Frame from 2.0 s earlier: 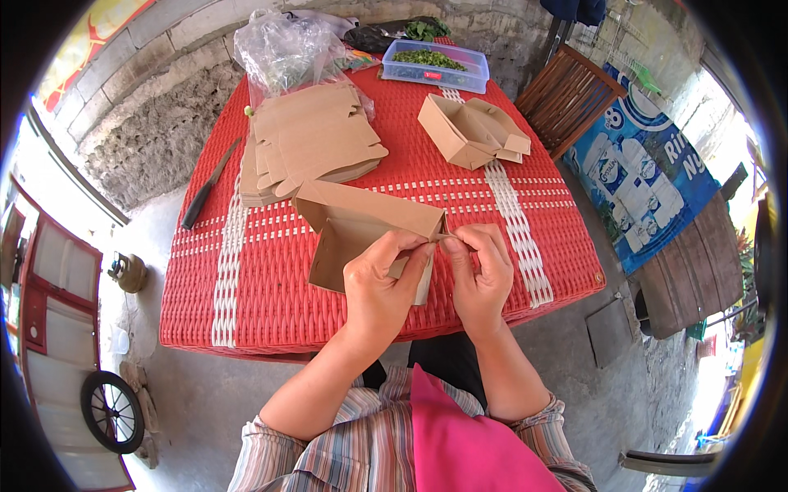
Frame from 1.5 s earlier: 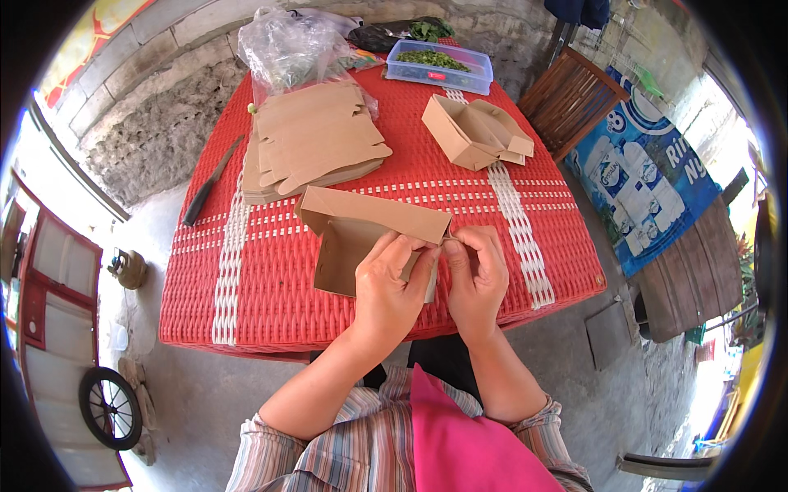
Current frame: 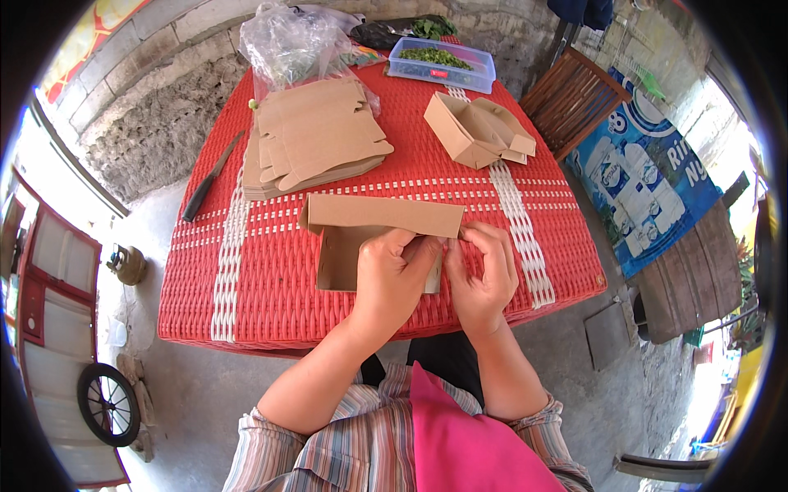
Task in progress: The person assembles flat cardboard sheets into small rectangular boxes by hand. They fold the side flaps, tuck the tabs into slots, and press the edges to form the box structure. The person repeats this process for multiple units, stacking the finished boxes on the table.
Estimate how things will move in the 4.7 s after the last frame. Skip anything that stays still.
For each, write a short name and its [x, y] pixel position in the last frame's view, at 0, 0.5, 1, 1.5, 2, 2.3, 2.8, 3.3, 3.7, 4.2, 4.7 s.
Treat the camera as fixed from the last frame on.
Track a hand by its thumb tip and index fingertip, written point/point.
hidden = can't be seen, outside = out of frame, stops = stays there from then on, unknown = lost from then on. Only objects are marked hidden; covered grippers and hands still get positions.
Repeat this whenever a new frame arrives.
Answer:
brown cardboard food box: [373, 226] [381, 230] [397, 244] [428, 240] [422, 224] stops
left hand: [436, 236]/[441, 228] [434, 246]/[443, 224] [349, 230]/[333, 190] [336, 249]/[338, 195] [351, 246]/[349, 220] [358, 248]/[353, 229] [344, 236]/[349, 222] [352, 242]/[348, 231] [354, 245]/[348, 234] [360, 243]/[351, 231] [358, 239]/[351, 227]
right hand: [451, 241]/[466, 228] [468, 222]/[483, 232] [465, 220]/[488, 207] [349, 256]/[360, 230] [378, 243]/[381, 229] [381, 242]/[383, 229] [380, 241]/[383, 233] stops

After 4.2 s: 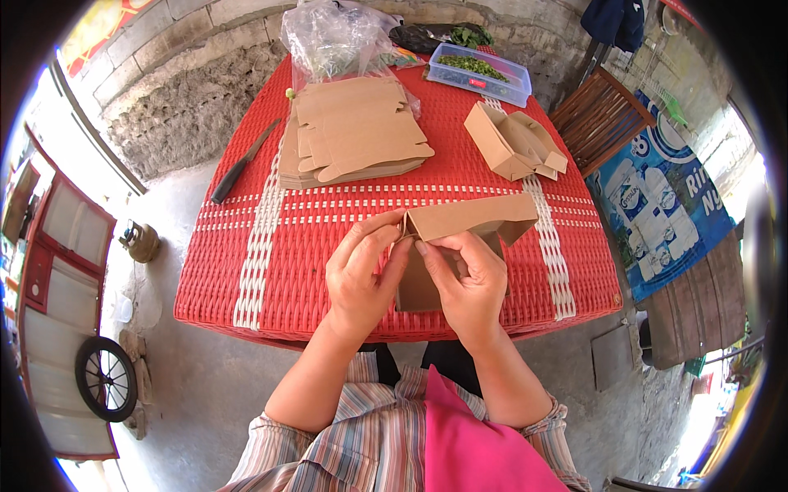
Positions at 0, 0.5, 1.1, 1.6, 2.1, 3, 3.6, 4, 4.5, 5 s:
brown cardboard food box: [464, 226] [465, 226] [462, 223] [464, 224] [462, 223] [472, 226] [480, 229] [482, 224] [474, 218] [474, 221]
left hand: [403, 241]/[398, 229] [402, 237]/[399, 224] [401, 235]/[398, 223] [403, 236]/[400, 228] [404, 238]/[403, 227] [396, 236]/[398, 224] [405, 239]/[411, 226] [401, 231]/[405, 221] [410, 253]/[402, 231] [419, 254]/[410, 239]
right hand: [421, 249]/[427, 239] [427, 245]/[425, 237] [419, 244]/[421, 227] [424, 242]/[429, 231] [422, 244]/[425, 234] [424, 242]/[428, 225] [432, 245]/[439, 222] [428, 241]/[432, 220] [436, 238]/[436, 225] [436, 244]/[437, 229]

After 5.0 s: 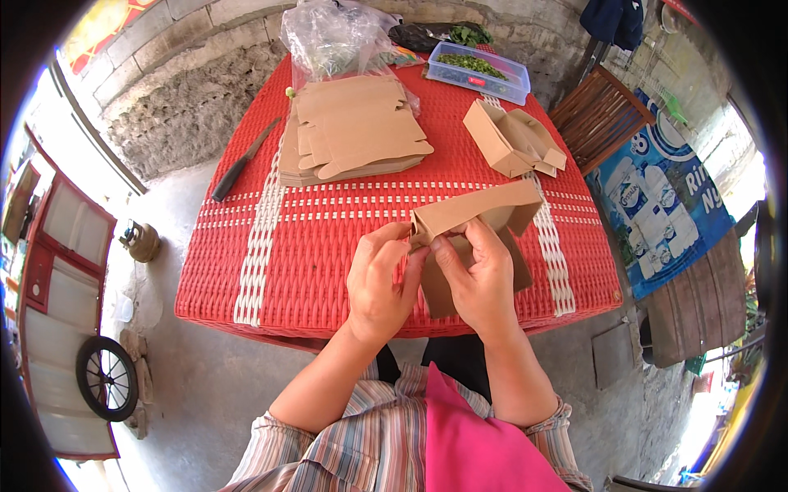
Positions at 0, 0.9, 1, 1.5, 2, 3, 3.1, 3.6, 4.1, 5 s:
left hand: [420, 249]/[411, 234] [413, 245]/[413, 236] [411, 245]/[411, 235] [412, 239]/[407, 232] [418, 240]/[415, 232] [413, 234]/[412, 228] [418, 237]/[417, 231] stops
right hand: [436, 239]/[438, 224] [430, 244]/[435, 232] [431, 244]/[434, 231] [433, 244]/[436, 224] [436, 243]/[444, 237] [432, 250]/[432, 228] [437, 249]/[438, 229] [434, 253]/[443, 244] [432, 251]/[443, 243] [437, 240]/[441, 229]

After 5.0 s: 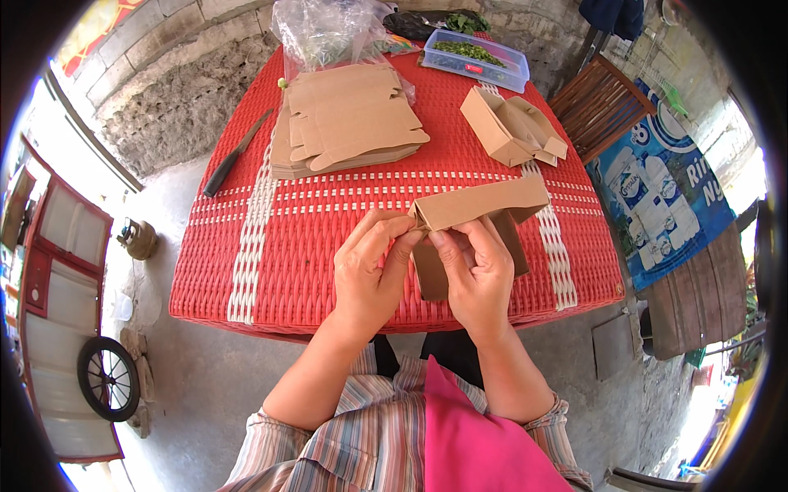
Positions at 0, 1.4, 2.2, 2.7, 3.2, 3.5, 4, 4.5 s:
brown cardboard food box: [478, 214] [475, 221] [488, 224] [478, 222] [479, 221] [478, 221] [474, 208] [465, 230]
left hand: [413, 232]/[411, 223] [411, 246]/[404, 219] [418, 239]/[409, 208] [412, 239]/[426, 197] [422, 232]/[433, 194] [415, 232]/[423, 192] [414, 231]/[421, 189] [413, 255]/[413, 201]
right hand: [432, 233]/[436, 221] [425, 240]/[428, 219] [431, 231]/[431, 211] [430, 239]/[421, 215] [431, 229]/[430, 207] [427, 238]/[426, 223] [431, 235]/[434, 228] [413, 261]/[408, 239]

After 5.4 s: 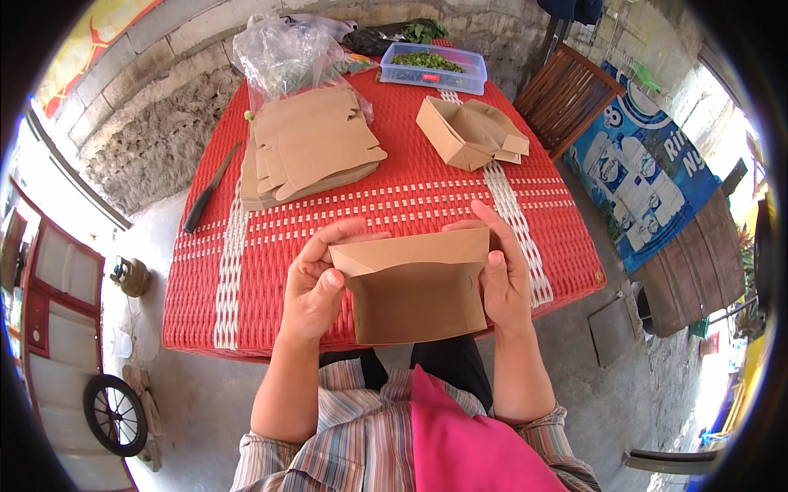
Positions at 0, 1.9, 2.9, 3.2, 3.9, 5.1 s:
brown cardboard food box: [412, 283] [411, 309] [401, 259] [399, 264] [392, 288] [399, 268]
left hand: [337, 273]/[358, 220] [357, 249]/[354, 266] [348, 231]/[355, 248] [351, 236]/[342, 216] [369, 275]/[373, 256] [371, 285]/[347, 242]
right hand: [492, 253]/[468, 207] [463, 231]/[461, 231] [439, 178]/[444, 179] [422, 200]/[425, 189] [406, 273]/[402, 259] [449, 139]/[466, 117]

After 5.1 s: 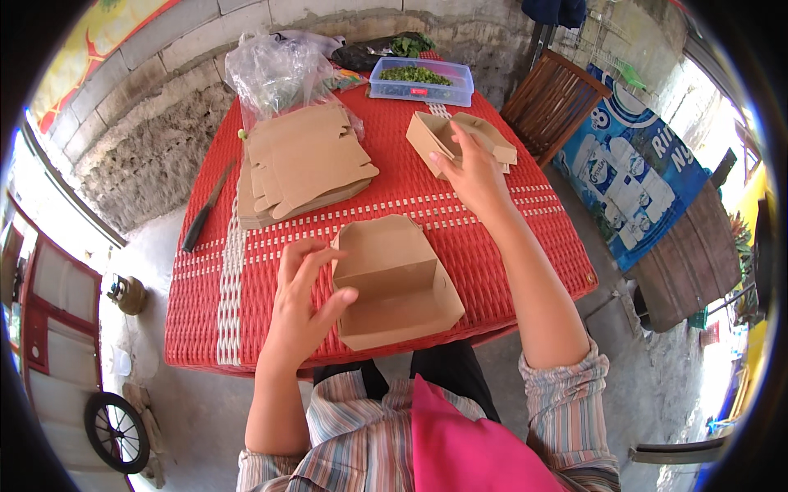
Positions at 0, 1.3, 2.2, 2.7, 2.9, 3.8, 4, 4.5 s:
brown cardboard food box: [392, 282] [331, 271] hidden hidden hidden [343, 328] [343, 325] [434, 181]
brown cardboard food box: [451, 139] [387, 233] [371, 257] [372, 267] [383, 256] [383, 256] [381, 255] [452, 140]
left hand: [365, 299]/[340, 259] [364, 338]/[329, 260] [321, 309]/[316, 263] [302, 271]/[305, 248] [318, 255]/[306, 232] [333, 256]/[324, 238] [330, 254]/[323, 237] [309, 219]/[298, 194]
right hand: [434, 153]/[450, 130] [445, 311]/[418, 303] [443, 239]/[440, 212] [423, 243]/[421, 215] [457, 224]/[432, 206] [403, 343]/[394, 325] [412, 334]/[400, 326] [453, 186]/[452, 179]

